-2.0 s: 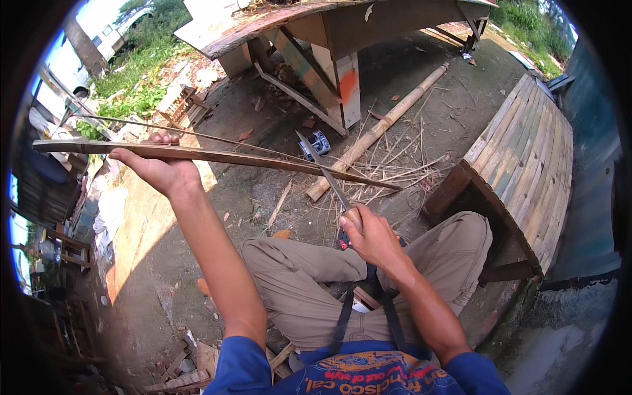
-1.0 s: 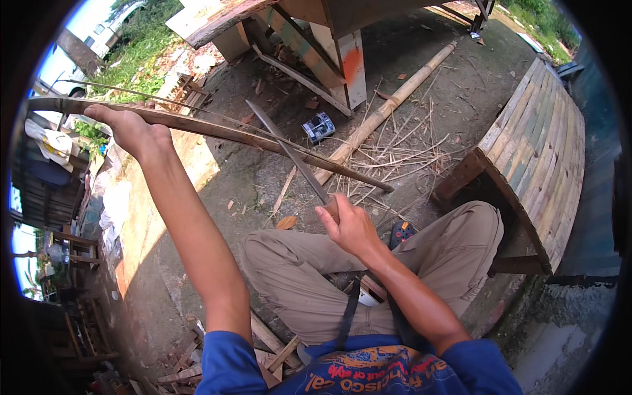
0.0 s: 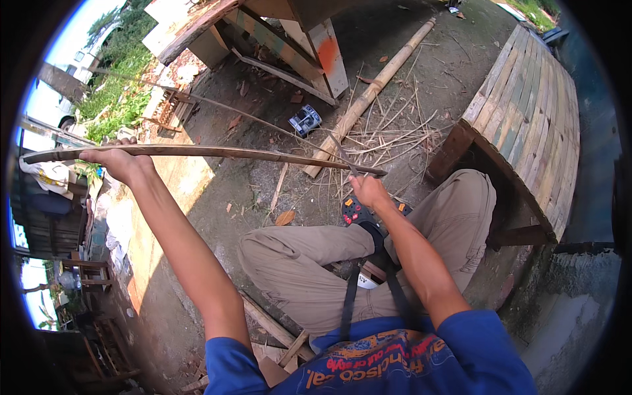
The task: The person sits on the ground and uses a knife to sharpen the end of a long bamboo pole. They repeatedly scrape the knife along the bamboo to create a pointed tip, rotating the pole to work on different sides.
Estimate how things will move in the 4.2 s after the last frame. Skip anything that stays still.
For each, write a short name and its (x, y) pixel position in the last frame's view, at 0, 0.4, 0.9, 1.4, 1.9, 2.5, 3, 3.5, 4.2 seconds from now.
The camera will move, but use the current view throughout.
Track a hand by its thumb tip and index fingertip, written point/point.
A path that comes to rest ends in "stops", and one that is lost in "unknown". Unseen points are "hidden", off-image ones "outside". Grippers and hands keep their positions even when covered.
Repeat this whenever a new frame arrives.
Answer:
long split bamboo pole: (202, 151) (213, 155) (216, 155) (219, 148) (225, 143) (225, 141) (214, 141) (205, 123) (229, 124)
long knife with wooden handle: (350, 165) (293, 167) (365, 180) (375, 189) (372, 188) (380, 184) (339, 171) (378, 186) (373, 190)
left hand: (84, 158)/(108, 139) (83, 160)/(104, 140) (86, 159)/(100, 148) (87, 142)/(108, 130) (85, 134)/(110, 116) (89, 130)/(108, 112) (90, 133)/(113, 125) (88, 112)/(119, 105) (92, 106)/(119, 94)
right hand: (350, 178)/(356, 186) (312, 200)/(325, 197) (366, 202)/(367, 201) (375, 206)/(374, 202) (366, 203)/(370, 202) (376, 209)/(381, 206) (352, 204)/(356, 200) (372, 200)/(373, 198) (366, 196)/(371, 201)

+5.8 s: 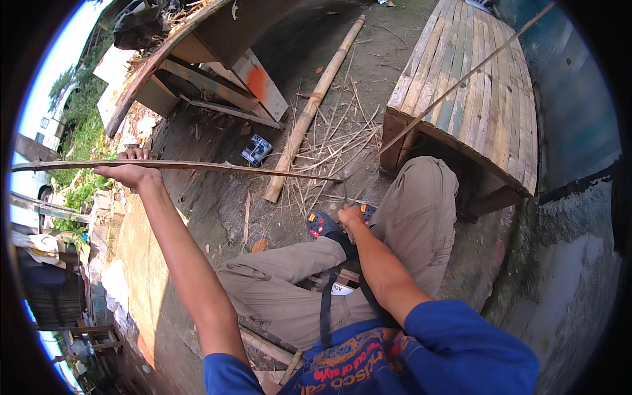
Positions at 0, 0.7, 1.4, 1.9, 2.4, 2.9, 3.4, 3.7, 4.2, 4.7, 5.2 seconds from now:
long split bamboo pole: (188, 165) (159, 202) (122, 161) (113, 127) (105, 110) (130, 152) (143, 218) (155, 234) (175, 236) (164, 246) (149, 234)
long knife with wooden handle: (346, 194) (274, 188) (246, 166) (242, 134) (229, 55) (304, 153) (333, 187) (332, 185) (335, 180) (355, 183) (326, 183)
left hand: (94, 175)/(124, 157) (73, 214)/(105, 202) (99, 160)/(113, 155) (109, 124)/(121, 122) (83, 100)/(100, 93) (98, 149)/(107, 148) (74, 231)/(83, 225) (80, 283)/(83, 269) (97, 298)/(98, 281) (90, 289)/(99, 281) (95, 247)/(103, 240)
right hand: (340, 212)/(342, 210) (283, 213)/(294, 211) (263, 206)/(271, 205) (259, 185)/(266, 181) (241, 129)/(245, 123) (307, 180)/(313, 185) (326, 197)/(332, 204) (320, 190)/(327, 198) (320, 178)/(326, 187) (346, 199)/(351, 202) (326, 201)/(333, 204)

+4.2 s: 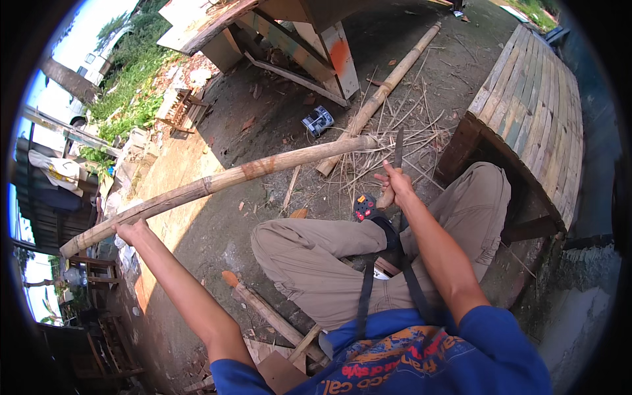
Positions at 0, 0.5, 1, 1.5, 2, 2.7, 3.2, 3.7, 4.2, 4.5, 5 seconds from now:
long split bamboo pole: (217, 182) (204, 188) (194, 170) (185, 143) (180, 134) (189, 156) (192, 176) (198, 185) (201, 188) (209, 191) (216, 172)
long knife with wooden handle: (396, 168) (408, 177) (385, 169) (338, 153) (215, 133) (225, 144) (235, 157) (250, 169) (256, 180) (270, 184) (378, 207)
left hand: (112, 226)/(118, 209) (108, 214)/(119, 208) (128, 169)/(138, 165) (132, 138)/(144, 131) (131, 141)/(149, 127) (128, 166)/(135, 149) (122, 197)/(135, 173) (121, 206)/(132, 182) (124, 209)/(123, 193) (124, 213)/(125, 194) (118, 177)/(122, 163)
right hand: (383, 161)/(384, 173) (397, 190)/(399, 195) (381, 186)/(385, 191) (344, 184)/(356, 186) (236, 185)/(252, 169) (254, 192)/(268, 179) (269, 205)/(281, 189) (282, 211)/(293, 198) (295, 212)/(309, 205) (306, 216)/(318, 210) (376, 210)/(382, 214)

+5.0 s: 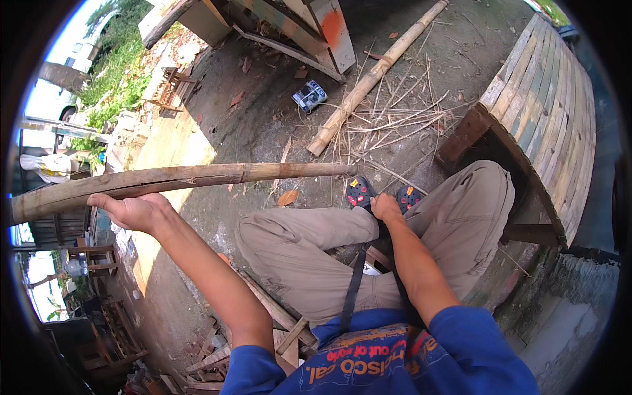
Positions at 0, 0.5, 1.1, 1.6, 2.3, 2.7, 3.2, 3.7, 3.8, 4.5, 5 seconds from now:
long split bamboo pole: (188, 177) (178, 185) (129, 199) outside (263, 162) (231, 211) (169, 193) (163, 163) (157, 173) (171, 207) (178, 195)
long knife with wooden handle: (371, 193) (359, 164) (351, 151) (379, 76) (345, 120) (327, 162) (357, 212) (300, 155) (258, 156) (316, 195) (338, 197)
left hand: (87, 206)/(92, 183) (154, 192)/(161, 178) (124, 206)/(148, 185) (196, 69)/(222, 86) (224, 152)/(227, 151) (200, 267)/(201, 228) (135, 206)/(158, 189) (153, 162)/(174, 152) (152, 175)/(175, 164) (145, 215)/(166, 199) (141, 206)/(164, 192)
right hand: (368, 195)/(375, 199) (360, 181)/(367, 189) (357, 171)/(367, 174) (351, 127)/(358, 121) (331, 117)/(331, 126) (320, 144)/(319, 147) (353, 202)/(351, 214) (304, 196)/(314, 199) (281, 199)/(292, 195) (314, 207)/(321, 201) (339, 212)/(343, 211)

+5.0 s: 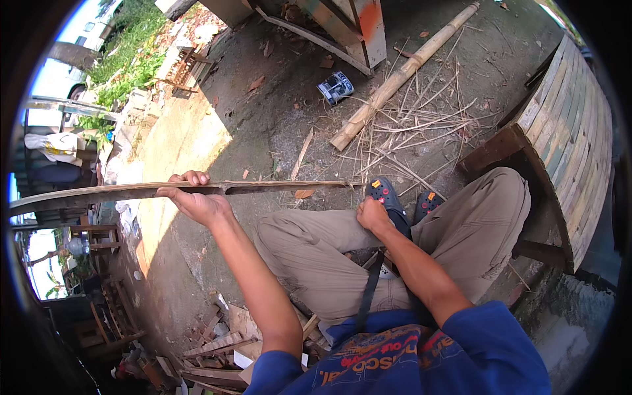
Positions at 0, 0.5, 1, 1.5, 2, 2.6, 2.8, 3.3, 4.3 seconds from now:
long split bamboo pole: (197, 188) (181, 169) (173, 146) (159, 152) (168, 204) (185, 247) (181, 251) (190, 262) (203, 222)
long knife with wooden handle: (359, 196) (367, 196) (363, 172) (288, 140) (187, 202) (204, 223) (208, 222) (238, 222) (325, 190)
left hand: (155, 198)/(181, 183) (162, 166)/(184, 155) (174, 158)/(189, 136) (178, 160)/(176, 150) (209, 214)/(199, 197) (208, 247)/(195, 231) (205, 254)/(194, 236) (197, 269)/(189, 252) (166, 236)/(166, 217)
right hand: (359, 211)/(364, 210) (367, 206)/(375, 207) (356, 183)/(369, 185) (300, 188)/(310, 184) (232, 262)/(245, 241) (263, 269)/(275, 247) (263, 275)/(275, 252) (271, 268)/(290, 254) (339, 212)/(350, 215)

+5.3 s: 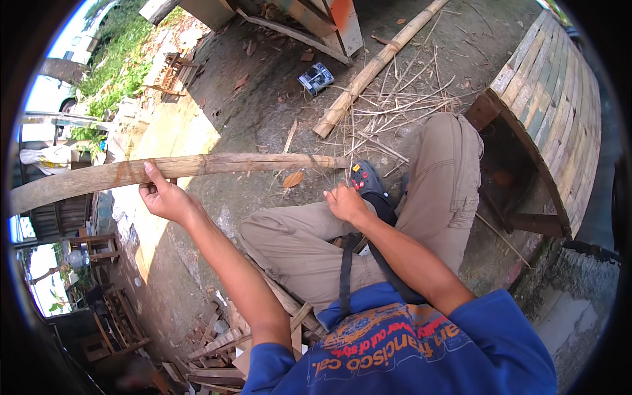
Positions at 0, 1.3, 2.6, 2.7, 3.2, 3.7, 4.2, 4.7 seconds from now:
long split bamboo pole: (178, 167) (184, 176) (191, 196) (190, 193) (191, 185) (192, 188) (189, 192) (189, 195)
long knife with wooden handle: (322, 176) (337, 173) (338, 188) (332, 183) (347, 178) (345, 184) (344, 187) (338, 185)
left hand: (147, 164)/(149, 165) (149, 175)/(152, 177) (152, 199)/(157, 203) (153, 197)/(158, 201) (154, 194)/(158, 198) (155, 194)/(155, 199) (154, 195)/(157, 195) (156, 195)/(155, 200)
right hand: (331, 194)/(339, 196) (348, 203)/(353, 199) (345, 210)/(355, 212) (347, 209)/(356, 209) (359, 201)/(363, 199) (347, 207)/(353, 208) (349, 209)/(358, 210) (354, 208)/(361, 209)

